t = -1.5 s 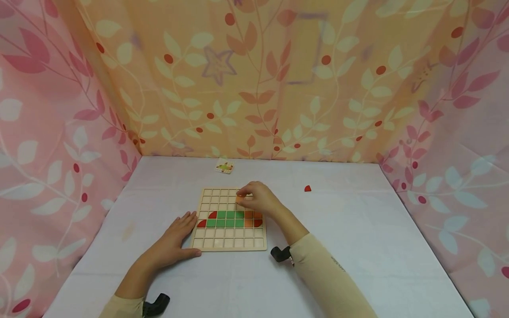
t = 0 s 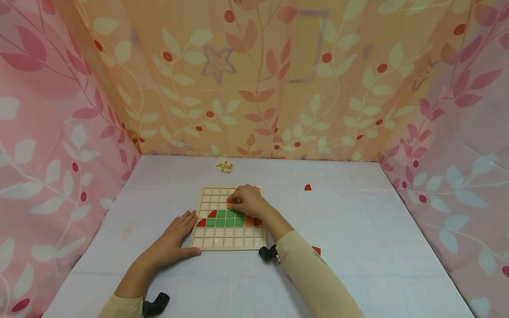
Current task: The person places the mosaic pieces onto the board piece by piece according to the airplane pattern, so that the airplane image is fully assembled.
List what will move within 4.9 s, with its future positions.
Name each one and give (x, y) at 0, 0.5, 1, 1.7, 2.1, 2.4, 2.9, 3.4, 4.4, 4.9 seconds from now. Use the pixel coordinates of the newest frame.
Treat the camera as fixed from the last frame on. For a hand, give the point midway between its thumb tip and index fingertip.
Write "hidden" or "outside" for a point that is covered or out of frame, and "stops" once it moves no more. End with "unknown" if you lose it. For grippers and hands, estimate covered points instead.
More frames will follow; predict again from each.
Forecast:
right hand: (226, 206) (226, 206) (229, 205) (256, 197) (279, 189) (293, 185) (305, 184) (307, 188) (307, 189) (301, 185)

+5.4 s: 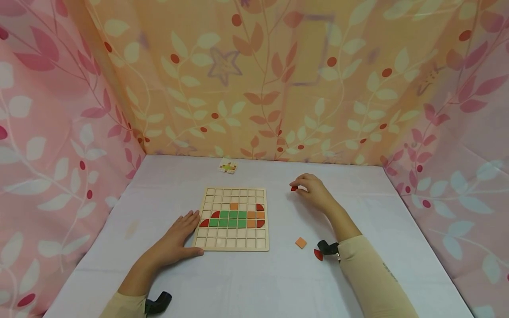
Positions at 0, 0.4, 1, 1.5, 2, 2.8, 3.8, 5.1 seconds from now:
red quarter-circle mosaic tile: (294, 188) (284, 189) (264, 189) (250, 191) (241, 195) (234, 199) stops
right hand: (293, 189) (281, 190) (262, 191) (248, 193) (238, 196) (231, 199) (231, 201) (278, 211)

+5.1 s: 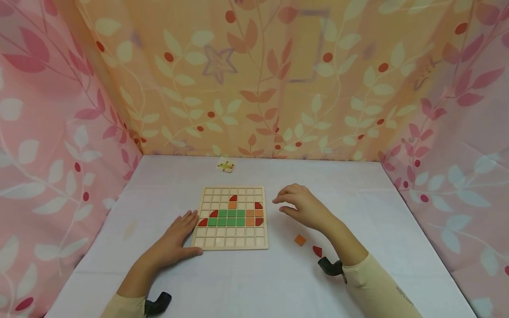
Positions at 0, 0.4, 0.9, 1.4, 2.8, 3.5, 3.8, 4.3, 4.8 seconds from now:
orange square mosaic tile: (300, 239) (300, 239) (300, 239) (300, 239) (300, 240) (299, 231) (293, 225) (269, 215) (245, 217)
right hand: (276, 209) (291, 221) (299, 230) (300, 235) (299, 243) (298, 235) (292, 227) (267, 218) (242, 220)

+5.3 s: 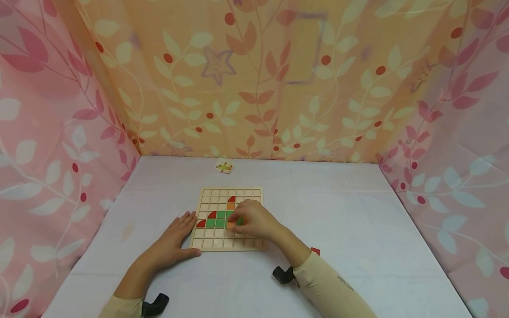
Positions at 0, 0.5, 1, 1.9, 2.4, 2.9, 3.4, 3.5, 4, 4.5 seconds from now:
right hand: (229, 227) (225, 232) (225, 234) (225, 235) (225, 234) (249, 218) (294, 222) (300, 225) (315, 241) (314, 255)

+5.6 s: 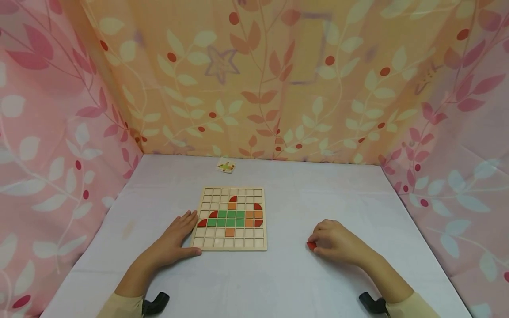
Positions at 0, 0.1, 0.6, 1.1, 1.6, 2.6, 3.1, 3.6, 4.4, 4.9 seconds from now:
red quarter-circle mosaic tile: (312, 246) (309, 241) (290, 225) (263, 216) (240, 224) (230, 238) stops
right hand: (312, 249) (310, 246) (289, 229) (262, 220) (239, 227) (228, 241) (227, 245) stops

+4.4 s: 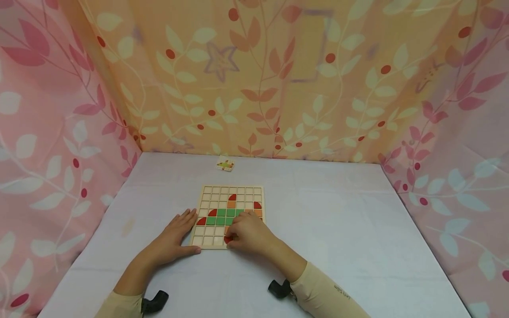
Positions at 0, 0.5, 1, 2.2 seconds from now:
right hand: (226, 244) (228, 245) (227, 238) (270, 217)

